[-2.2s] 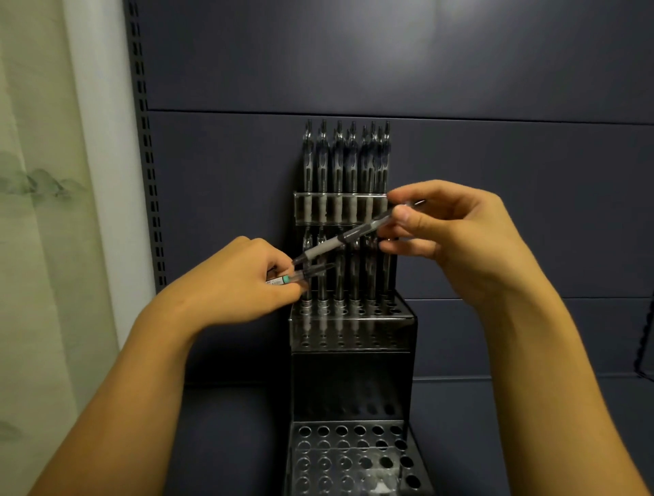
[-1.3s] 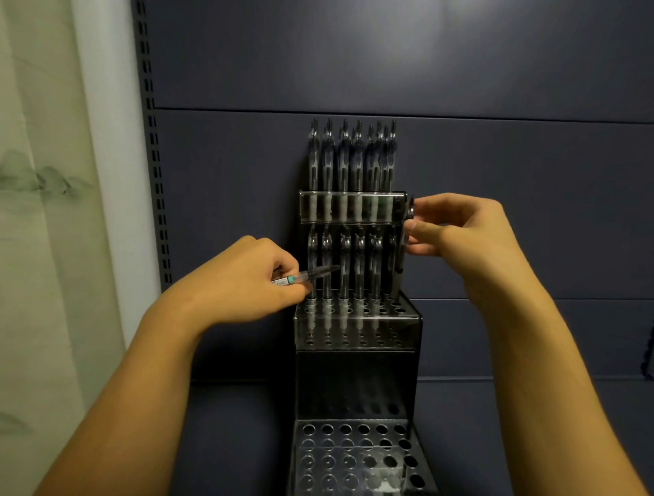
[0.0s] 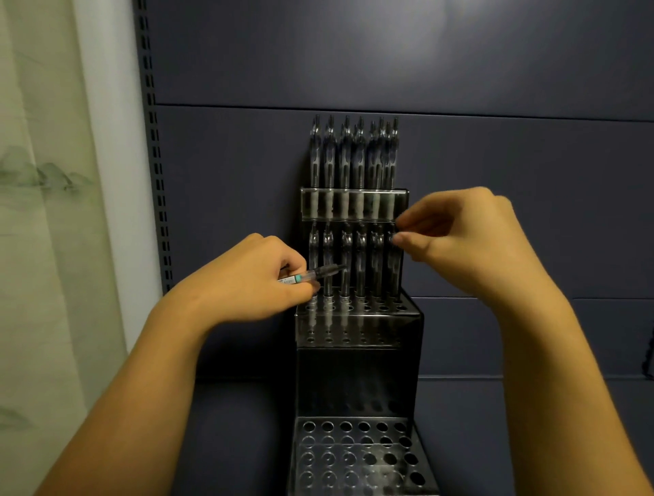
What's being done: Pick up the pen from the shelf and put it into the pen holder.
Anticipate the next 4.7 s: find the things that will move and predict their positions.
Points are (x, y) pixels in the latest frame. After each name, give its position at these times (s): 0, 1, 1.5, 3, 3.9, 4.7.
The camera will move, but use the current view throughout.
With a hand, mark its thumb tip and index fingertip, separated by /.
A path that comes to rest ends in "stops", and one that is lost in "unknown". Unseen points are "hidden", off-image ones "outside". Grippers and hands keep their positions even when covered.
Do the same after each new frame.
clear gel pen with grey grip: (294, 279) (311, 261) (354, 226) (316, 262) (324, 273) hidden
clear gel pen with grey grip: hidden hidden (256, 260) (257, 260) (187, 273) (250, 273)
left hand: (319, 285)/(294, 304) (321, 285)/(300, 302) (293, 272)/(261, 287) (297, 273)/(265, 289) (251, 213)/(207, 235) (291, 160)/(252, 196)
right hand: (391, 237)/(396, 226) (346, 251)/(336, 232) (380, 192)/(380, 179) (312, 233)/(321, 222) (319, 245)/(326, 230) (250, 270)/(242, 264)

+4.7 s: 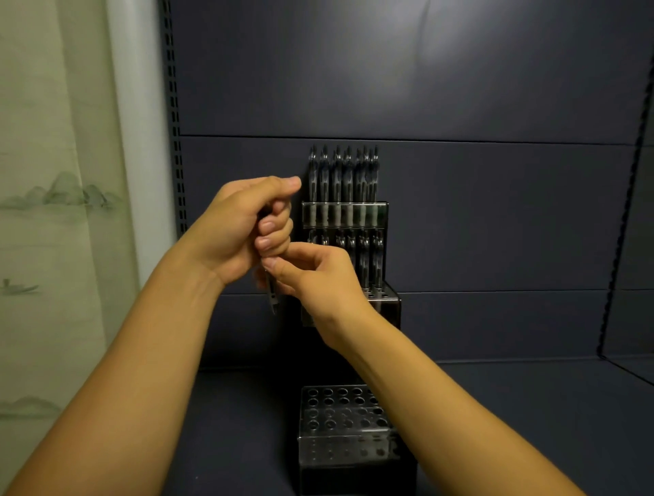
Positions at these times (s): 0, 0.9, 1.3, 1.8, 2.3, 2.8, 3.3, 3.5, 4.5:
clear gel pen with grey grip: (270, 266) (331, 238) (326, 248) (325, 269) (326, 267) (326, 267) hidden hidden hidden
left hand: (298, 184)/(273, 210) (265, 251)/(253, 268) (281, 296)/(264, 312) (279, 334)/(265, 340) (283, 333)/(271, 339) (277, 354)/(260, 363) (355, 400)/(336, 409) (421, 404)/(405, 412) outside
right hand: (268, 265)/(261, 261) (326, 230)/(333, 227) (318, 241)/(334, 241) (316, 267)/(329, 268) (317, 275)/(336, 273) (353, 298)/(354, 298) (467, 410)/(474, 405) (559, 423)/(572, 428) outside

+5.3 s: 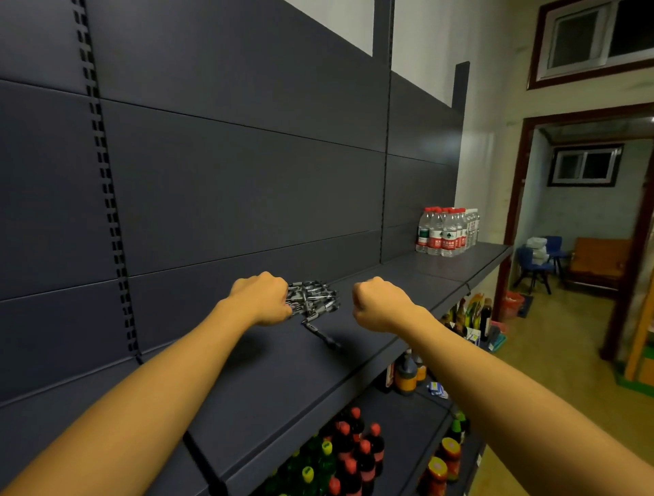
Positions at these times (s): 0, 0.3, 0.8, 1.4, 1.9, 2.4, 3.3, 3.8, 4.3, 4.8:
bunch of clear gel pens: hidden hidden hidden (275, 298) (271, 302) (268, 303) (266, 302) (255, 296) (249, 289) (228, 304)
left hand: (281, 305)/(275, 307) (291, 282)/(287, 285) (291, 280)/(287, 282) (279, 309)/(266, 287) (270, 318)/(261, 296) (271, 319)/(260, 297) (265, 315)/(260, 301) (261, 308)/(250, 292) (251, 292)/(245, 289) (225, 312)/(224, 309)
right hand: (362, 307)/(367, 306) (351, 288)/(353, 286) (331, 279)/(331, 277) (325, 273)/(323, 271) (319, 276)/(318, 273) (319, 278)/(317, 277) (330, 275)/(329, 275) (324, 274)/(322, 275) (316, 273)/(315, 274) (292, 286)/(288, 287)

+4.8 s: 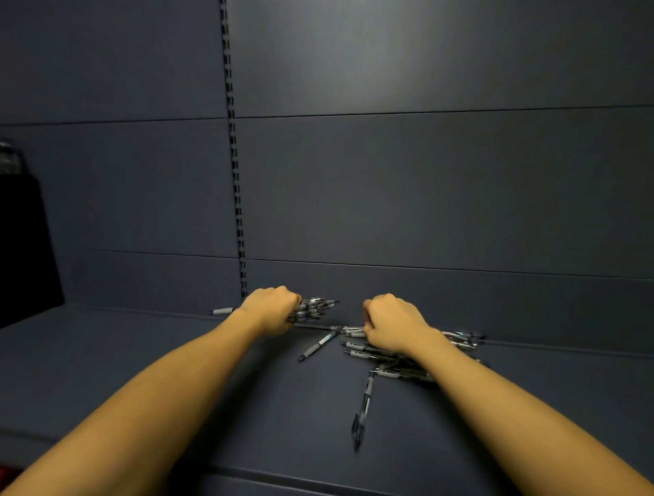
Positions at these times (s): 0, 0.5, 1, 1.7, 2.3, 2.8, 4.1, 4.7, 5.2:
bunch of clear gel pens: (292, 310) (230, 302) (200, 292) (146, 298) outside outside outside outside outside
left hand: (288, 317)/(288, 313) (229, 309)/(225, 307) (196, 301)/(196, 296) (145, 307)/(144, 300) outside outside outside outside outside
right hand: (371, 320)/(372, 318) (304, 307)/(307, 306) (260, 298)/(265, 297) (216, 298)/(220, 297) (67, 304)/(74, 302) outside outside outside outside

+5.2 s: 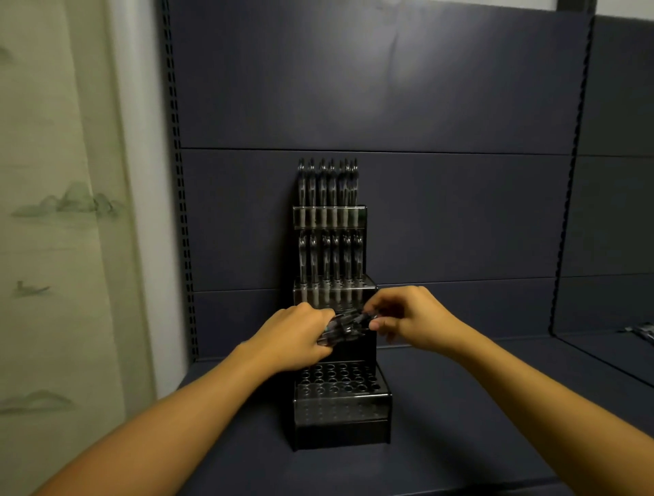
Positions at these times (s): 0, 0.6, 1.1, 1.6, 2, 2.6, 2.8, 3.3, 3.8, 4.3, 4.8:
bunch of clear gel pens: (332, 328) (337, 328) (322, 329) (319, 328) (316, 330) (309, 329) (308, 328) (310, 327) (314, 332) (315, 324) (317, 329)
clear gel pen with grey grip: hidden (357, 318) (375, 251) (348, 236) (334, 247) (331, 265) (332, 265) (332, 265) (332, 265) hidden hidden
clear gel pen with grey grip: hidden hidden hidden hidden hidden hidden hidden hidden (316, 318) (319, 306) (325, 293)
left hand: (331, 340)/(325, 334) (334, 342)/(330, 335) (326, 344)/(316, 342) (320, 342)/(309, 339) (315, 346)/(306, 342) (313, 344)/(300, 342) (314, 343)/(302, 341) (317, 343)/(309, 338) (316, 351)/(310, 340) (314, 344)/(310, 336) (320, 348)/(315, 341)
right hand: (373, 324)/(368, 315) (374, 317)/(371, 314) (396, 241)/(389, 240) (355, 216)/(353, 214) (335, 223)/(340, 216) (330, 246)/(337, 254) (332, 256)/(344, 261) (314, 298)/(327, 308) (319, 308)/(328, 310) (323, 282)/(336, 296) (342, 288)/(338, 282)

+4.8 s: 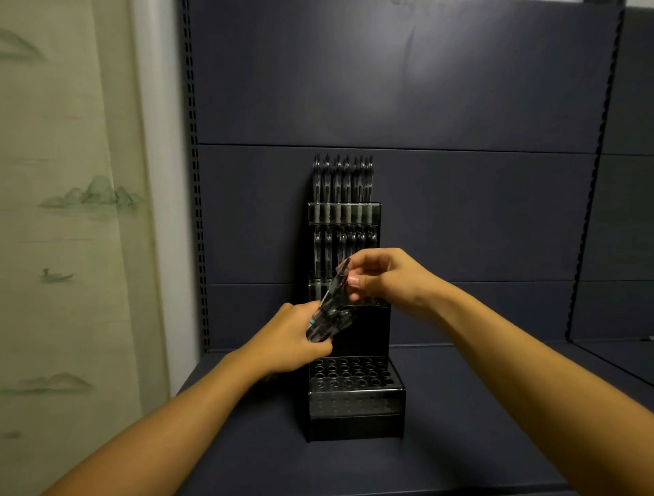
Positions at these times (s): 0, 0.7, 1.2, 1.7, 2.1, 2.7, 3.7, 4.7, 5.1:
clear gel pen with grey grip: (333, 288) (365, 222) (355, 242) (356, 245) (354, 245) (353, 263) hidden hidden hidden
left hand: (327, 342)/(322, 336) (337, 336)/(318, 339) (327, 340)/(309, 342) (324, 343)/(307, 346) (325, 343)/(309, 345) (324, 341)/(310, 342) (325, 338)/(318, 335) (336, 340)/(320, 335) (336, 337)/(324, 332)
right hand: (351, 283)/(347, 278) (369, 201)/(374, 203) (354, 218)/(360, 219) (355, 219)/(364, 223) (351, 220)/(359, 226) (349, 246)/(360, 244) (314, 303)/(324, 311) (342, 288)/(340, 288) (334, 288)/(344, 286)

